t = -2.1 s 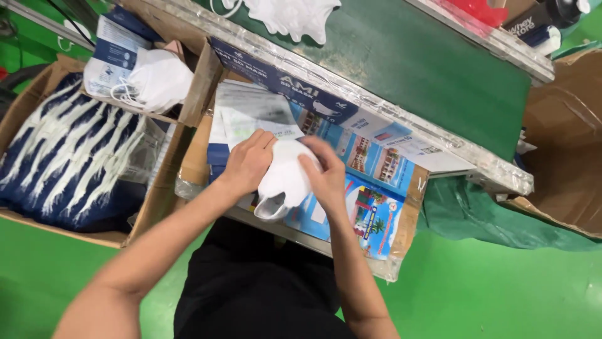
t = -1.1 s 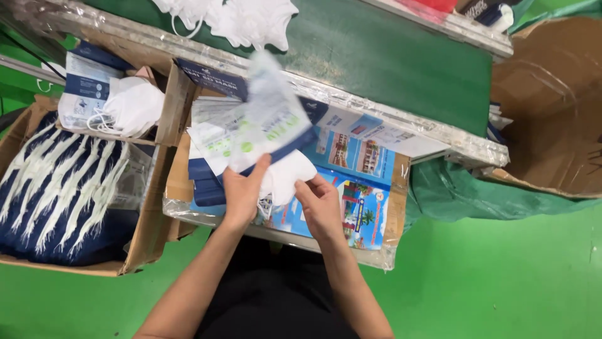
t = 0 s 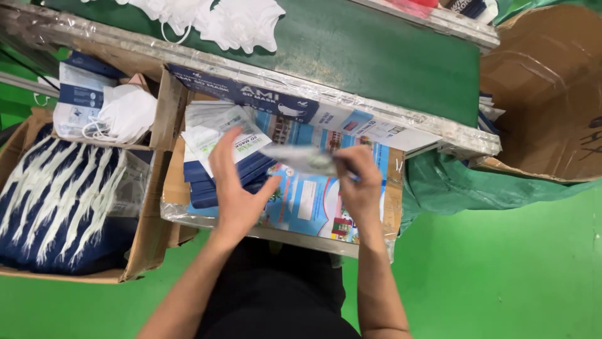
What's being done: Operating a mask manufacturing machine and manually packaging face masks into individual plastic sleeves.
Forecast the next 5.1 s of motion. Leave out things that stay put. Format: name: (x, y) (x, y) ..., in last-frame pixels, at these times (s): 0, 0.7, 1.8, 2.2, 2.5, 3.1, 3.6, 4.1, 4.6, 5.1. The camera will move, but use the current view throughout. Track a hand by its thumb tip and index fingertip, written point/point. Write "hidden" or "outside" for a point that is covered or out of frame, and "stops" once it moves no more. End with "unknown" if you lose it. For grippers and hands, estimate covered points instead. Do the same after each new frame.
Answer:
clear and navy plastic mask sleeve: (301, 160) (311, 189) (483, 84) (483, 84) (483, 84) hidden hidden hidden hidden hidden
stack of white face masks: (241, 23) (241, 23) (272, 79) (320, 185) (290, 154) (329, 159) (327, 176) (335, 176) (263, 187) (299, 200)
single white face mask: hidden hidden (251, 45) (251, 45) (265, 41) hidden hidden hidden hidden hidden
clear and navy plastic mask sleeve: (226, 146) (226, 146) (226, 146) (226, 146) (226, 146) (226, 146) (226, 146) (223, 150) (226, 146) (283, 138)
left hand: (280, 171)/(264, 140) (298, 168)/(293, 168) (295, 137)/(279, 88) (307, 186)/(315, 171) (284, 168)/(281, 160) (311, 169)/(312, 152) (324, 187)/(323, 141) (242, 172)/(240, 167) (251, 170)/(250, 163) (280, 168)/(271, 154)
right hand: (335, 159)/(334, 149) (341, 165)/(343, 162) (299, 97)/(306, 65) (328, 120)/(325, 110) (287, 34)/(294, 24) (344, 179)/(354, 144) (321, 191)/(336, 156) (355, 171)/(357, 169) (279, 167)/(279, 155) (317, 162)/(321, 152)

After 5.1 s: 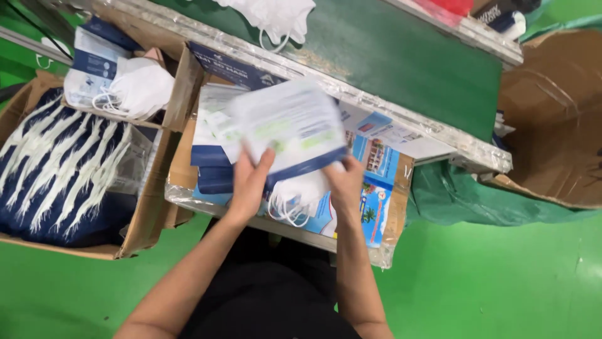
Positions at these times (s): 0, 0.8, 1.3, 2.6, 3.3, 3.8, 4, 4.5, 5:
clear and navy plastic mask sleeve: (290, 127) (312, 135) (319, 168) (494, 77) (494, 77) (494, 77) (494, 77) hidden hidden
stack of white face masks: (277, 14) (277, 14) (277, 14) (266, 11) (332, 179) (290, 149) (332, 151) (348, 191) (348, 183)
single white face mask: hidden hidden hidden hidden (287, 20) (364, 46) hidden hidden hidden
left hand: (283, 157)/(276, 142) (304, 163)/(305, 153) (310, 171)/(298, 136) (222, 139)/(219, 119) (313, 178)/(326, 163) (288, 166)/(288, 159) (320, 169)/(319, 158) (331, 193)/(341, 162) (335, 191)/(342, 148)
right hand: (320, 155)/(325, 145) (317, 169)/(320, 160) (352, 162)/(353, 153) outside (359, 79)/(355, 74) (358, 61)/(368, 47) (338, 172)/(353, 138) (333, 189)/(356, 158) (338, 191)/(352, 169)

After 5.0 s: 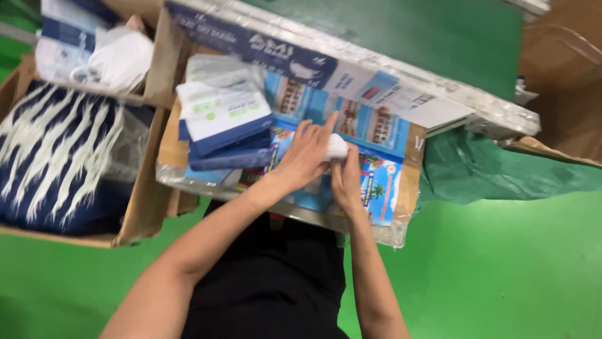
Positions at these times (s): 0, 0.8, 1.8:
stack of white face masks: (334, 148) (262, 148) (310, 176)
clear and navy plastic mask sleeve: (224, 113) (221, 103) (305, 124)
left hand: (325, 163)/(328, 113) (243, 132)/(242, 125) (304, 157)/(306, 144)
right hand: (330, 164)/(344, 140) (280, 128)/(281, 118) (333, 155)/(333, 145)

